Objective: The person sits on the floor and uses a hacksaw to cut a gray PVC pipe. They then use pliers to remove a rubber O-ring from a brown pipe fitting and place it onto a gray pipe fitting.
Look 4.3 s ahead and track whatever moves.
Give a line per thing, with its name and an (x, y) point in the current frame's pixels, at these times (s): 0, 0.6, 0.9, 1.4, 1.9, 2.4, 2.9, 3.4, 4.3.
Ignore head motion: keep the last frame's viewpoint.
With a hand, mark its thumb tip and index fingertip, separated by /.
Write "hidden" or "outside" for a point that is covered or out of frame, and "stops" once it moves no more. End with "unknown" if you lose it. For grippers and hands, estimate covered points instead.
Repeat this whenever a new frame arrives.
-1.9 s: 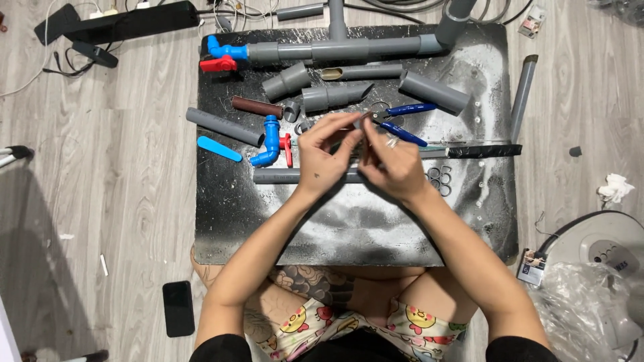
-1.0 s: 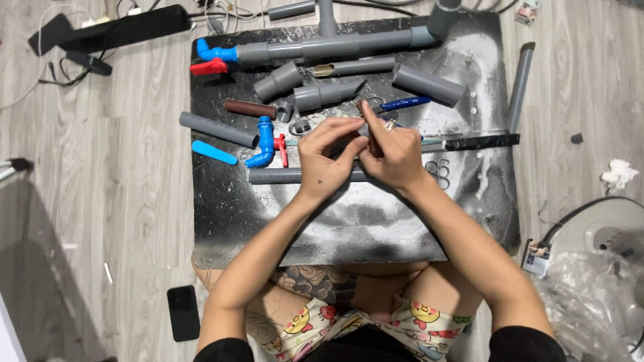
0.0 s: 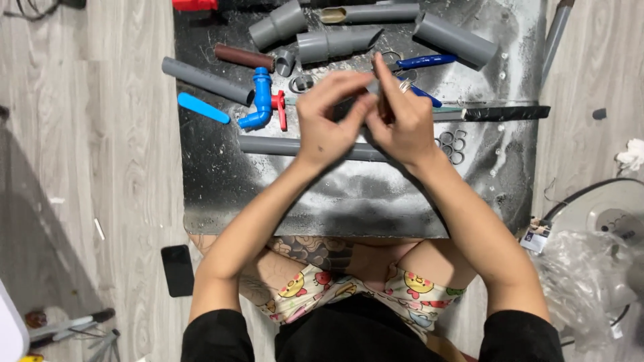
small gray PVC ring: (372, 88) (374, 85) (369, 82) (370, 79) (363, 66) (365, 68) (371, 88) (375, 94) (373, 79)
folded brown sandpaper: (383, 99) (385, 101) (382, 101) (382, 102) (397, 82) (402, 75) (398, 83) (397, 86) (404, 80)
left hand: (373, 92)/(370, 74) (376, 90)/(375, 74) (376, 91)/(373, 75) (374, 90)/(374, 73) (356, 73)/(359, 51) (365, 80)/(359, 51) (380, 101)/(372, 71) (382, 103)/(378, 82) (377, 86)/(376, 66)
right hand: (374, 101)/(377, 65) (374, 107)/(378, 67) (372, 107)/(374, 65) (373, 113)/(377, 69) (389, 89)/(389, 55) (403, 71)/(405, 73) (391, 84)/(392, 75) (380, 93)/(395, 94) (390, 80)/(397, 81)

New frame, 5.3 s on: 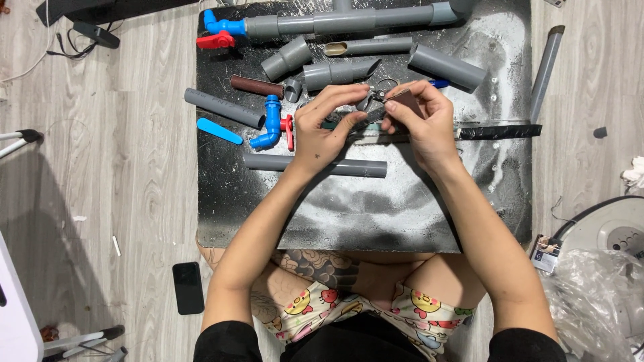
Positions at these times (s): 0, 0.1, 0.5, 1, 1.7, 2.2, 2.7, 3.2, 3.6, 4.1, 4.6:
small gray PVC ring: (364, 103) (366, 103) (375, 118) (368, 105) (374, 112) (353, 92) (350, 87) (352, 90) (352, 95) (337, 103) (341, 95)
folded brown sandpaper: (404, 105) (400, 106) (398, 111) (401, 107) (411, 104) (393, 118) (376, 132) stops
blue-handled cutting pliers: (428, 86) (428, 86) (428, 86) (428, 86) (428, 86) (428, 86) (403, 99) (413, 93) (396, 105) (406, 103) (405, 100)
left hand: (368, 108)/(368, 88) (368, 108)/(368, 88) (377, 122)/(379, 109) (370, 111)/(370, 93) (373, 118)/(375, 105) (355, 101)/(354, 83) (349, 96)/(350, 77) (352, 101)/(351, 78) (350, 93)/(351, 86) (339, 103)/(340, 92) (341, 96)/(347, 81)
right hand: (386, 103)/(396, 99) (382, 108)/(391, 102) (375, 114)/(389, 111) (388, 109)/(398, 102) (381, 107)/(404, 87) (368, 124)/(386, 96) (397, 104)/(410, 86) (409, 107)/(412, 75) (390, 110)/(394, 90) (395, 104)/(402, 85) (394, 104)/(400, 85)

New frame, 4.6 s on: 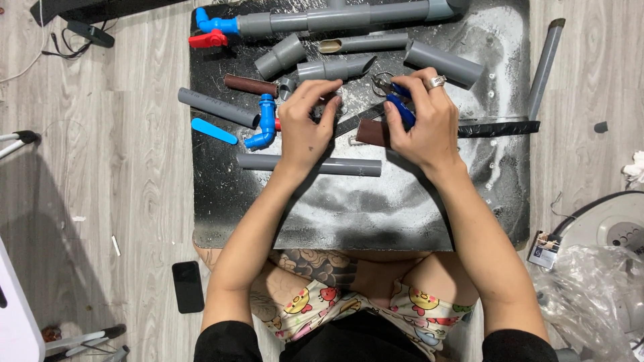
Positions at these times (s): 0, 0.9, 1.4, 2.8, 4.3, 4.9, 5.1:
small gray PVC ring: (335, 96) (346, 96) (347, 101) (347, 99) (353, 96) stops
blue-handled cutting pliers: (399, 102) (386, 106) (381, 111) (382, 111) (383, 109) (386, 109) (390, 108)
left hand: (336, 96)/(341, 81) (354, 106)/(340, 81) (360, 107)/(345, 89) (357, 105)/(346, 86) stops
right hand: (389, 104)/(395, 84) (378, 109)/(383, 87) (374, 114)/(376, 94) (374, 115)/(380, 98) (371, 111)/(384, 85) (377, 110)/(386, 90) (380, 108)/(387, 92)

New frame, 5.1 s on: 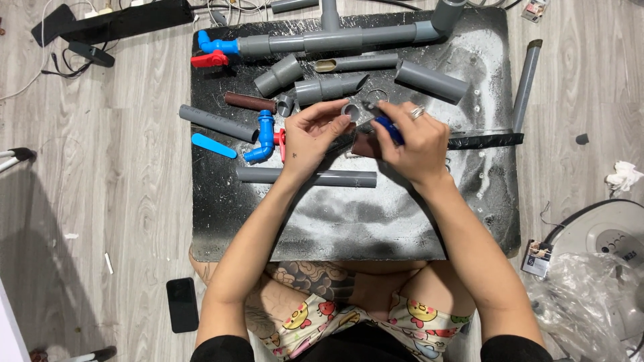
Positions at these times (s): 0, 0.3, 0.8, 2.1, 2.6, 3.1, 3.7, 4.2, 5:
right hand: (374, 122)/(380, 108) (372, 118)/(383, 98) (369, 123)/(378, 102) (365, 128)/(372, 102) (369, 124)/(374, 110) (368, 124)/(375, 103) (369, 126)/(369, 109) (371, 122)/(373, 104) (363, 132)/(365, 108)

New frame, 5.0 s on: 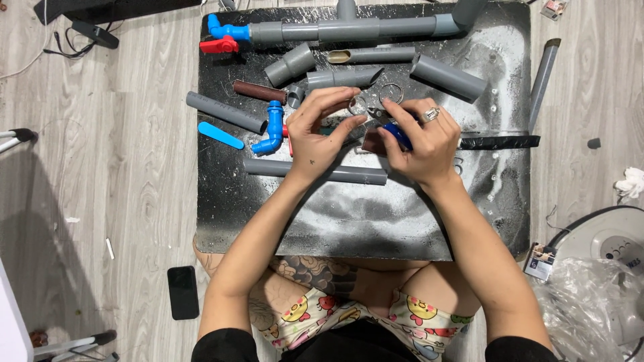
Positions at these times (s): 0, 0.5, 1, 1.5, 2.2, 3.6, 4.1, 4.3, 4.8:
left hand: (366, 113)/(353, 94) (362, 108)/(361, 95) (372, 120)/(358, 105) (374, 122)/(362, 105) (366, 116)/(357, 100) (365, 113)/(362, 96) stops
right hand: (379, 128)/(383, 103) (383, 124)/(387, 100) (382, 123)/(387, 101) (381, 124)/(386, 100) (387, 120)/(382, 106) (392, 115)/(383, 106) (382, 119)/(390, 96) (384, 122)/(390, 99) (389, 119)/(383, 105)

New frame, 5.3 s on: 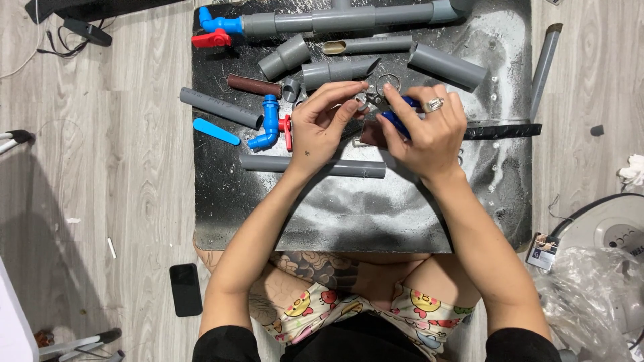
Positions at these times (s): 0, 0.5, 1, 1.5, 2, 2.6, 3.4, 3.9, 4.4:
blue-handled cutting pliers: (393, 111) (392, 110) (407, 108) (401, 110) (390, 112) stops
right hand: (379, 113)/(385, 88) (380, 112)/(384, 88) (392, 103)/(393, 83) (381, 110)/(389, 85) (380, 113)/(384, 93) (380, 113)/(385, 91) (384, 114)/(386, 94) (379, 110)/(384, 89) (378, 112)/(383, 91)

